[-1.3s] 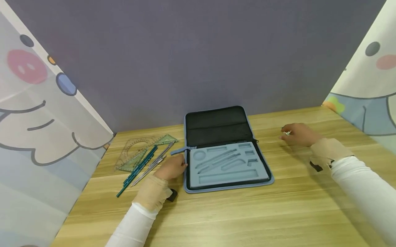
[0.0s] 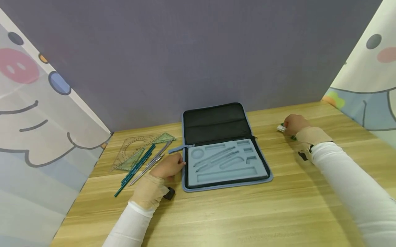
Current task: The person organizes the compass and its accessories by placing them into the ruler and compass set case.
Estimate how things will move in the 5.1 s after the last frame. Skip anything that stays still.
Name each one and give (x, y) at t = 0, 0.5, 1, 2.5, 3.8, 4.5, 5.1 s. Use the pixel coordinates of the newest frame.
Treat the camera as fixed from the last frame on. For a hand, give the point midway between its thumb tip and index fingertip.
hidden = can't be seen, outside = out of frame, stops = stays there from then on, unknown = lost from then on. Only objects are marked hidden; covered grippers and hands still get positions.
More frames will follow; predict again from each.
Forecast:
white eraser: (282, 128) (264, 133) (252, 137) (241, 143) stops
right hand: (292, 132) (271, 135) (257, 140) (246, 144) (251, 140) (292, 133) (300, 138)

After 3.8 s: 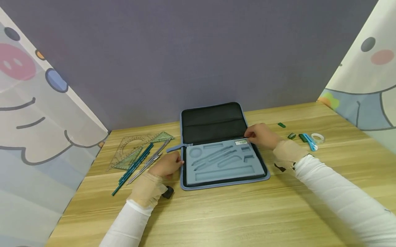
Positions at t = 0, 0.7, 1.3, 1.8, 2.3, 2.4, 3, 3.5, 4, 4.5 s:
green pencil sharpener: (291, 136) (291, 136) (291, 136) (286, 137) (273, 138) (270, 138) (254, 144) (246, 147) stops
right hand: (249, 139) (289, 133) (297, 138) (291, 140) (277, 141) (273, 141) (257, 145) (250, 148) stops

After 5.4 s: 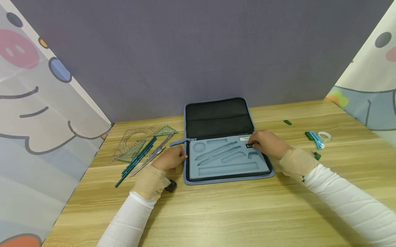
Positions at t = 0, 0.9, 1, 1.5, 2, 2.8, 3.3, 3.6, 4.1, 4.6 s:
green angled compass attachment: (317, 156) (317, 156) (317, 156) (317, 156) (319, 158) (274, 148) (255, 151) (252, 154) stops
right hand: (253, 146) (282, 143) (289, 143) (319, 152) (317, 157) (275, 150) (258, 153) (254, 155) stops

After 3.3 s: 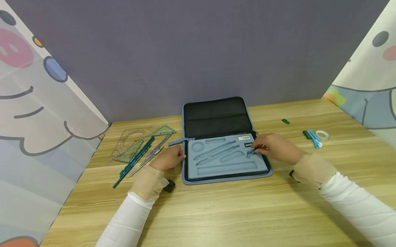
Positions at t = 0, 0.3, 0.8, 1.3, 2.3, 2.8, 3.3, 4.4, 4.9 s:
right hand: (257, 152) (253, 154) (249, 155) (251, 155) (253, 154) (255, 153) (284, 147) (324, 147) unknown

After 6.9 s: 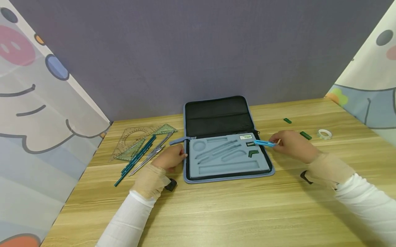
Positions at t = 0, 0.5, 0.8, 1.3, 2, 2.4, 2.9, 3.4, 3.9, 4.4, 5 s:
blue utility knife: (265, 143) (247, 149) (240, 151) (234, 155) stops
right hand: (275, 148) (257, 151) (249, 153) (242, 155) (239, 154) (239, 152) (239, 154) (246, 150) (276, 143) (310, 135) (310, 138)

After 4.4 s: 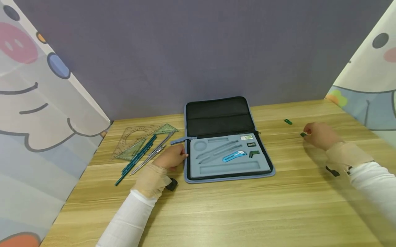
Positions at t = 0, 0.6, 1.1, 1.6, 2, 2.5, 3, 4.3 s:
long green rectangular case: (304, 134) (301, 137) (278, 135) (249, 133) (234, 134) (218, 137) (214, 140) (213, 140)
right hand: (311, 136) (310, 139) (285, 137) (254, 134) (238, 135) (221, 139) (217, 141) (242, 129)

